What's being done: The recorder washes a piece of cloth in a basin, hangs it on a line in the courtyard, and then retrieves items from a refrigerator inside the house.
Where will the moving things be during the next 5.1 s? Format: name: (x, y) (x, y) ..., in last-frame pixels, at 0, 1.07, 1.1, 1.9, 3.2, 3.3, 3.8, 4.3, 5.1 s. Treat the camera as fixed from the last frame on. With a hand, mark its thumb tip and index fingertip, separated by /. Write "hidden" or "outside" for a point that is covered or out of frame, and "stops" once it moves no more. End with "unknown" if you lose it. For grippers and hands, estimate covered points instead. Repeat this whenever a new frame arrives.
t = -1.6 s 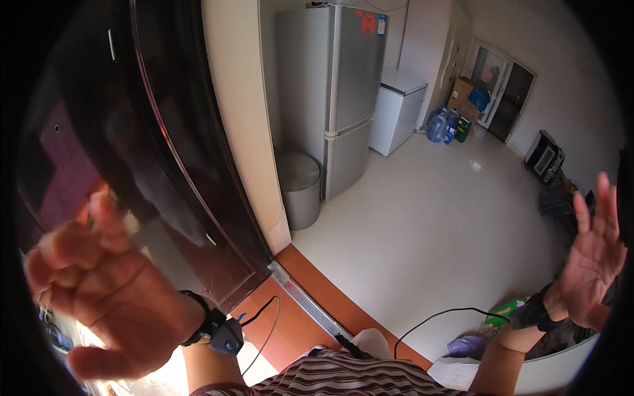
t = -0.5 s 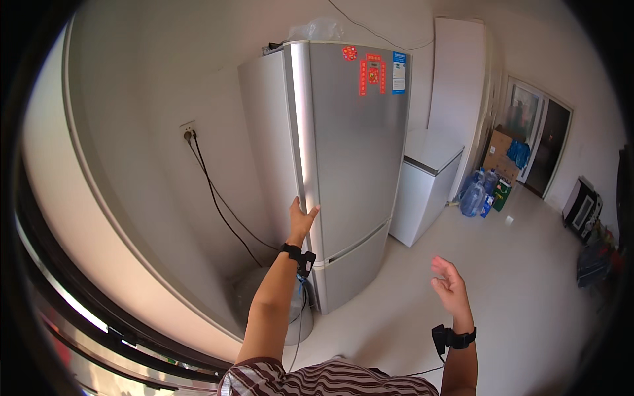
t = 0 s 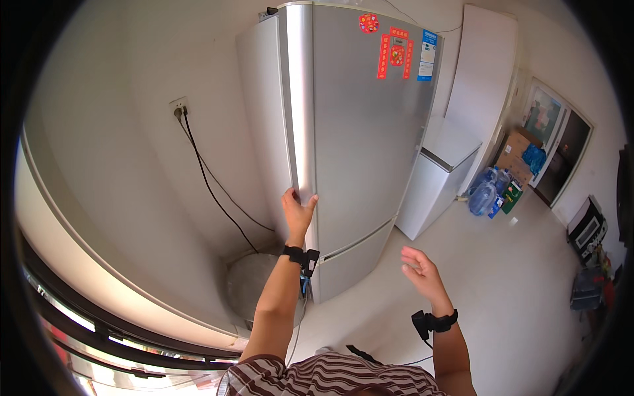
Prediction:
silver upper refrigerator door: (362, 134) (477, 162) (477, 162) (464, 161) (458, 154) (460, 155) (460, 144) stops
clear bag of bean sprouts: hidden (303, 72) (303, 72) (303, 72) (333, 173) (338, 192) (342, 203) (377, 259) (376, 226)
left hand: (315, 199)/(291, 190) (364, 202)/(355, 186) (358, 194)/(347, 178) (296, 130)/(279, 119) (306, 151)/(306, 147) (315, 172)/(317, 168) (329, 197)/(330, 192) (375, 240)/(382, 233) (327, 118)/(327, 109)
right hand: (403, 269)/(406, 250) (505, 250)/(515, 247) (506, 248)/(515, 245) (506, 246)/(510, 249) (501, 242)/(506, 243) (504, 242)/(507, 245) (429, 226)/(440, 209) (370, 243)/(368, 227) (393, 212)/(382, 209)

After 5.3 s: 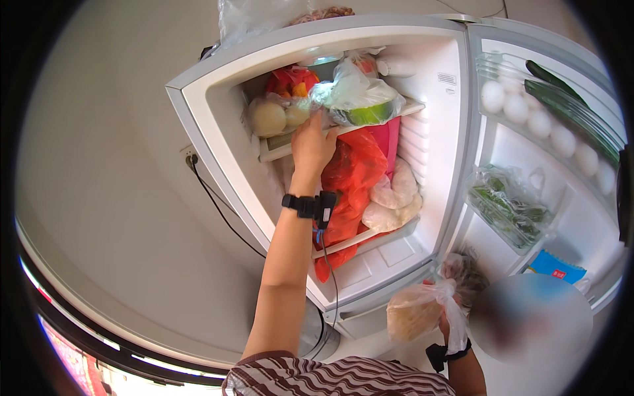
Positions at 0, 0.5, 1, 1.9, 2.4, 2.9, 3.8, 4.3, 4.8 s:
clear bag of bean sprouts: (416, 311) (417, 308) (418, 311) (425, 309) (431, 311) (431, 307) (419, 288) (396, 291) (412, 312)
plastic bag of pink meat: hidden hidden hidden (306, 108) (306, 106) (300, 103) (315, 130) (365, 210) (416, 268)
left hand: (335, 130)/(325, 122) (329, 116)/(319, 96) (319, 98)/(321, 88) (296, 101)/(292, 94) (301, 115)/(291, 114) (289, 92)/(281, 94) (288, 95)/(287, 89) (362, 200)/(361, 189) (366, 157)/(369, 126)
right hand: (442, 293)/(430, 285) (444, 290)/(430, 283) (444, 290)/(432, 286) (451, 289)/(438, 283) (462, 293)/(450, 288) (462, 292)/(449, 287) (441, 254)/(437, 243) (394, 250)/(406, 208) (430, 279)/(429, 269)

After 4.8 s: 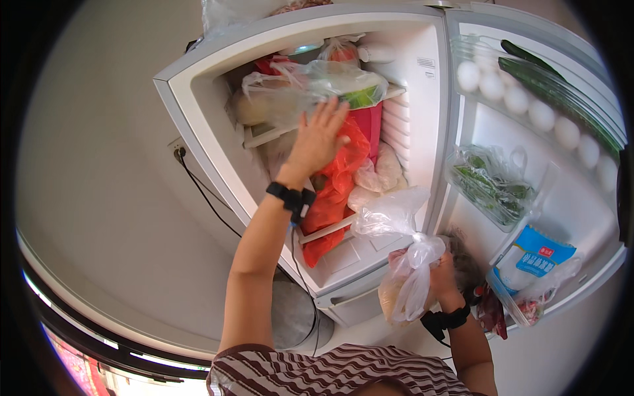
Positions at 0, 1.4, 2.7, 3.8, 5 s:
clear bag of bean sprouts: (401, 294) (390, 284) (402, 289) (407, 300) (406, 299)
plastic bag of pink meat: (401, 247) (375, 244) (390, 252) (401, 266) (398, 267)
white sheet of paper: hidden (295, 182) (313, 274) (299, 325) (299, 325)
left hand: (347, 139)/(349, 108) (309, 195)/(291, 179) (281, 285)/(287, 282) (325, 299)/(329, 302) (318, 177)/(300, 173)
right hand: (416, 259)/(415, 248) (398, 252)/(400, 240) (415, 256)/(409, 250) (425, 271)/(421, 264) (421, 274)/(419, 264)

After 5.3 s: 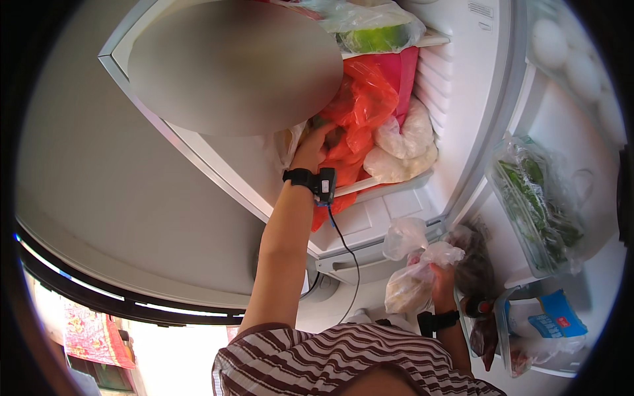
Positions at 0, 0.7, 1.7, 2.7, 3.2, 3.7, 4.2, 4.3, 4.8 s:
silver upper refrigerator door: (555, 198) (555, 198) (555, 198) (555, 198) (592, 227) (581, 208) (505, 173) (459, 175) (410, 110)
clear bag of bean sprouts: (409, 288) (405, 288) (364, 183) outside (509, 372) (508, 359) (486, 355) (473, 358) (390, 337)
plastic bag of pink meat: (411, 250) (410, 247) (375, 112) (480, 392) (528, 352) (519, 340) (478, 343) (461, 346) (371, 318)
clear bag of long green gourds: (322, 126) (300, 140) (280, 253) (326, 313) (320, 345) (334, 381) outside outside outside
left hand: (329, 119)/(325, 111) (286, 130)/(295, 127) (261, 291)/(258, 261) (300, 328)/(302, 304) (296, 360)/(297, 343) outside/(314, 380) outside outside outside
right hand: (432, 266)/(432, 254) (429, 262)/(431, 248) (375, 136)/(375, 129) outside/(492, 393) (531, 354)/(532, 342) (526, 341)/(524, 332) (492, 337)/(485, 322) (476, 341)/(466, 323) (390, 320)/(382, 300)

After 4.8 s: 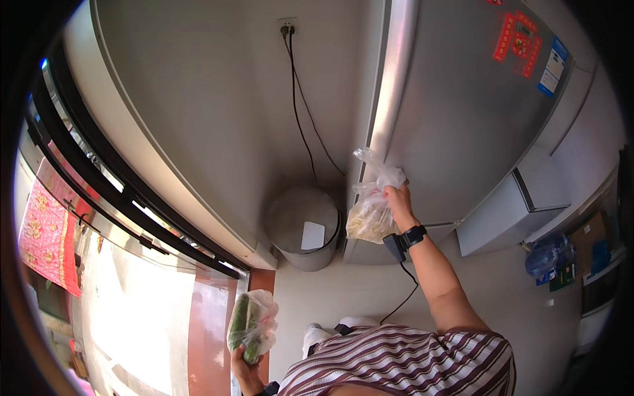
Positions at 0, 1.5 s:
clear bag of bean sprouts: (371, 218) (179, 296)
plastic bag of pink meat: (374, 183) (158, 285)
clear bag of long green gourds: (252, 323) outside
left hand: (239, 348)/(241, 339) outside
right hand: (384, 191)/(388, 180) (160, 264)/(154, 266)

